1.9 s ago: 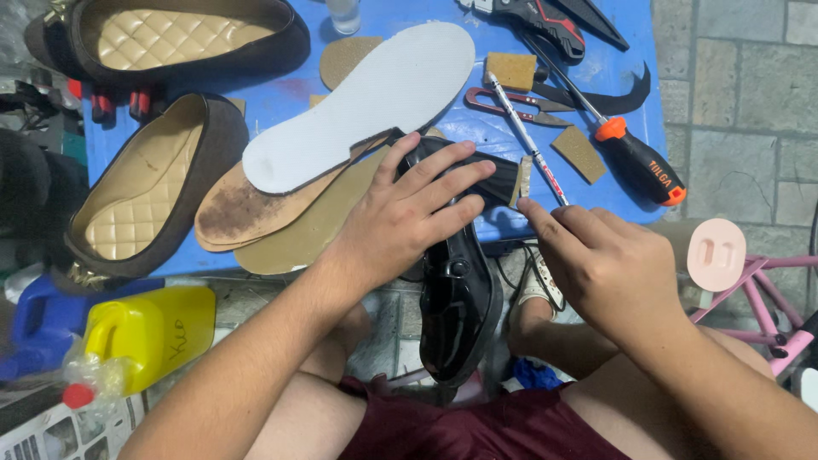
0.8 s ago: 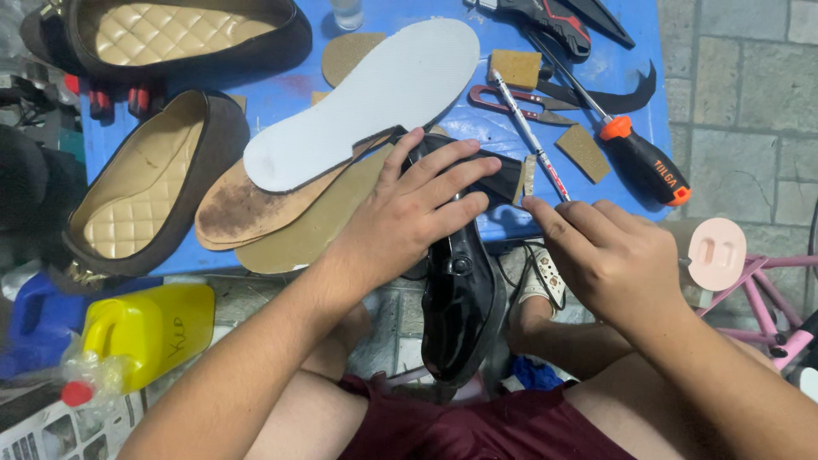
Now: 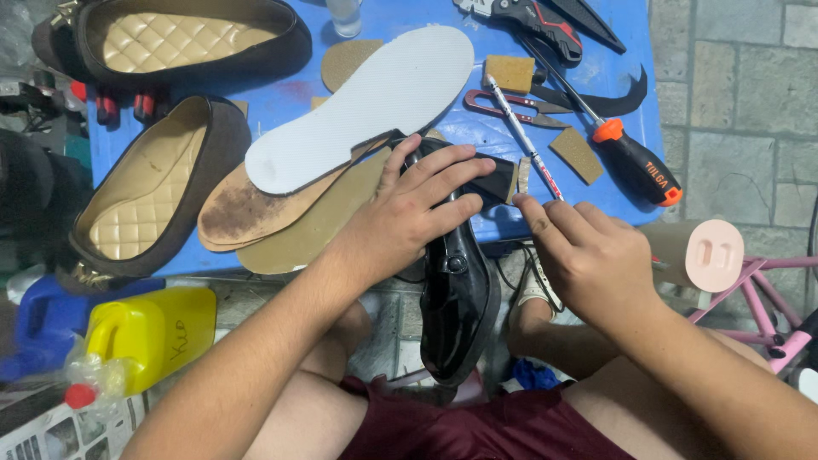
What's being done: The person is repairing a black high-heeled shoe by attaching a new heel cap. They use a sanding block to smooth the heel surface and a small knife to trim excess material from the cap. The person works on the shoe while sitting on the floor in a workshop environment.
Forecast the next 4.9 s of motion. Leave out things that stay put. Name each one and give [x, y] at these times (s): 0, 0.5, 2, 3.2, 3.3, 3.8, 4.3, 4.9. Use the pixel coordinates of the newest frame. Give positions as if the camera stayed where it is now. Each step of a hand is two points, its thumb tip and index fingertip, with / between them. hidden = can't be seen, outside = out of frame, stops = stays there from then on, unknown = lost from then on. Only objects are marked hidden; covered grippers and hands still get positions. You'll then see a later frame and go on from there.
small trimming knife: [521, 194] [520, 193] [520, 196] [515, 207] stops
right hand: [545, 240]/[521, 196] [539, 239]/[518, 198] [531, 240]/[515, 203] [531, 230]/[516, 206] [527, 230]/[517, 209] [526, 231]/[507, 211] [529, 235]/[504, 207] [532, 237]/[509, 210]

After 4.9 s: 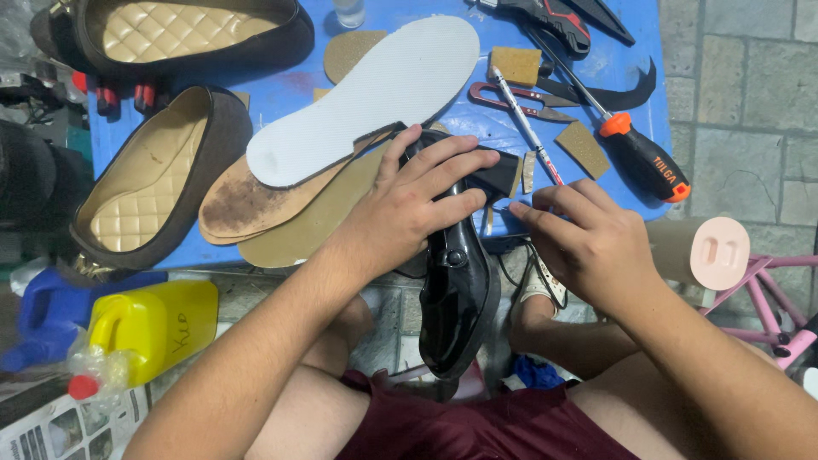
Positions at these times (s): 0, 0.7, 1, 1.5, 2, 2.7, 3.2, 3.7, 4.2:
black high-heeled shoe: [455, 253] [456, 253] [455, 251] [417, 293] [375, 342] [389, 249] [438, 148] [480, 122] [473, 147]
small trimming knife: [514, 207] [511, 214] [533, 233] [596, 230] [569, 328] [529, 293] [508, 266] [519, 238] [515, 235]
left hand: [449, 215]/[478, 205] [452, 211]/[477, 207] [445, 212]/[474, 202] [480, 268]/[464, 215] [469, 455]/[458, 293] outside/[436, 265] [436, 275]/[423, 189] [479, 213]/[425, 139] [445, 261]/[414, 157]
right hand: [535, 235]/[513, 207] [527, 231]/[524, 220] [540, 232]/[530, 212] [544, 247]/[565, 197] [525, 292]/[502, 257] [496, 282]/[471, 271] [492, 279]/[485, 262] [514, 265]/[513, 234] [509, 257]/[520, 228]

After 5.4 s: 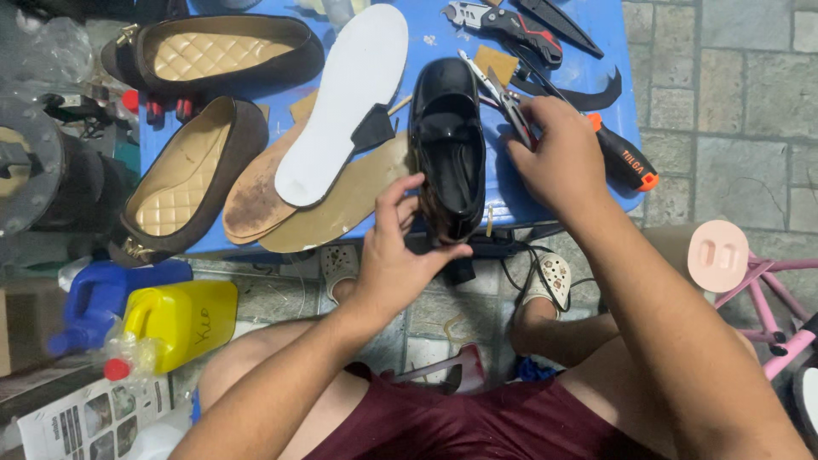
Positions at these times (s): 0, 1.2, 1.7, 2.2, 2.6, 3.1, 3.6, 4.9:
black high-heeled shoe: [447, 151] [462, 165] [496, 154] [455, 117] [454, 126] [455, 131] [458, 131] [428, 192]
small trimming knife: [515, 118] [538, 166] [544, 163] [536, 166] [478, 236] [475, 236] [472, 240] [489, 274]
left hand: [470, 252]/[416, 175] [483, 270]/[430, 208] [507, 254]/[459, 189] [439, 220]/[408, 127] [438, 233]/[402, 152] [440, 235]/[421, 178] [451, 236]/[430, 195] [369, 301]/[431, 261]
right hand: [511, 143]/[519, 114] [537, 188]/[540, 169] [541, 186]/[540, 165] [536, 193]/[530, 173] [477, 253]/[489, 224] [470, 248]/[485, 229] [466, 248]/[480, 223] [452, 300]/[457, 249]

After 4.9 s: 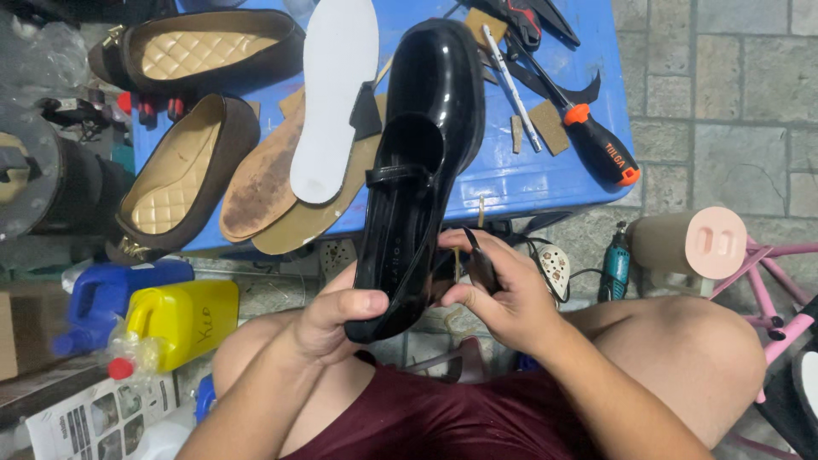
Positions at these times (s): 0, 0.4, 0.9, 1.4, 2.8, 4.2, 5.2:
black high-heeled shoe: [415, 185] [402, 215] [391, 255] [391, 248] [386, 267] [392, 268] [398, 270]
small trimming knife: [481, 264] [493, 293] [493, 316] [499, 301] [485, 311] [477, 322] [473, 328]
left hand: [358, 295]/[422, 254] [361, 318]/[448, 258] [422, 365]/[467, 258] [424, 359]/[463, 267] [426, 372]/[458, 294] [425, 380]/[460, 307] [418, 387]/[457, 315]
right hand: [444, 293]/[448, 242] [502, 306]/[485, 261] [508, 325]/[489, 291] [508, 309]/[508, 286] [491, 313]/[482, 289] [484, 325]/[484, 300] [484, 331]/[483, 306]

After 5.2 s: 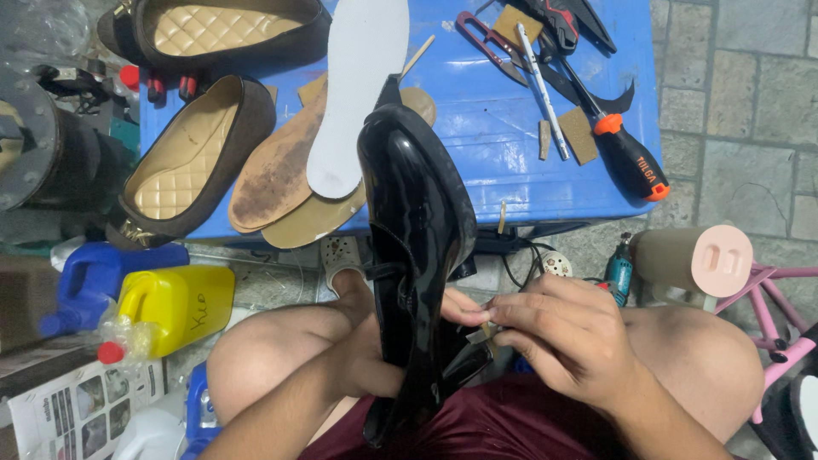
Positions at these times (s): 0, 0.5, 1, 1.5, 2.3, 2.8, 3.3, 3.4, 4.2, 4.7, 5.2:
black high-heeled shoe: [414, 271] [421, 274] [426, 275] [443, 276] [492, 297] [495, 304] [478, 283] [473, 275] [472, 226] [552, 219] [536, 224]
small trimming knife: [488, 333] [487, 337] [485, 339] [487, 343] hidden hidden [553, 307] [548, 306] [529, 339] [626, 291] [557, 345]
left hand: [431, 391]/[473, 319] [424, 396]/[471, 326] [414, 399]/[473, 326] [409, 398]/[467, 323] [410, 387]/[451, 280] [408, 391]/[449, 284] [402, 386]/[436, 259] [403, 383]/[439, 271] [479, 343]/[409, 234] [470, 329]/[458, 262] [486, 381]/[426, 233]
right hand: [498, 337]/[500, 313] [496, 342]/[498, 316] [496, 342]/[496, 318] [504, 346]/[490, 324] [514, 342]/[503, 339] [518, 343]/[511, 338] [533, 315]/[521, 307] [532, 316]/[520, 313] [480, 372]/[506, 257] [568, 296]/[545, 240] [524, 347]/[538, 272]

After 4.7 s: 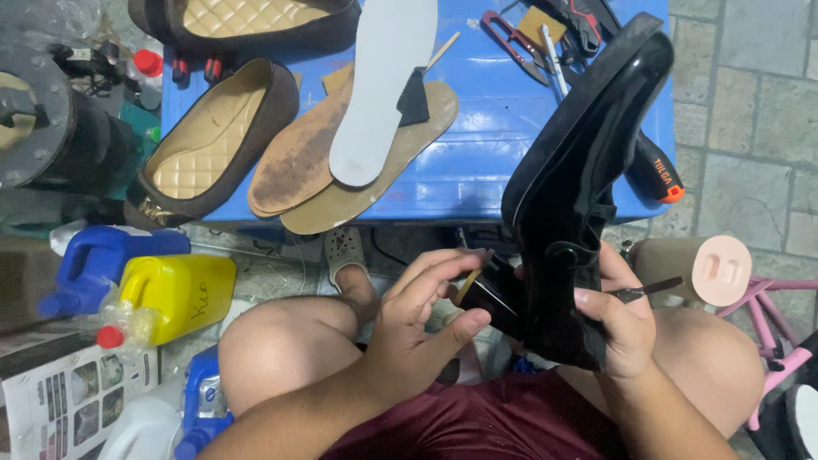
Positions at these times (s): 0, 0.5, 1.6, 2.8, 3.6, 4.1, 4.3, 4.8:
black high-heeled shoe: [569, 217] [553, 222] [504, 397] [491, 411] [484, 414] [480, 413] stops
small trimming knife: [639, 291] [569, 343] [500, 309] [497, 334] [498, 341] stops
left hand: [485, 324]/[475, 257] [506, 373]/[442, 227] [389, 406]/[478, 262] [383, 420]/[480, 280] [392, 427]/[481, 285] [393, 425]/[480, 288] stops
right hand: [581, 295]/[558, 239] [537, 344]/[550, 270] [503, 315]/[512, 294] [503, 339]/[495, 315] [513, 347]/[499, 324] [514, 349]/[500, 330] stops

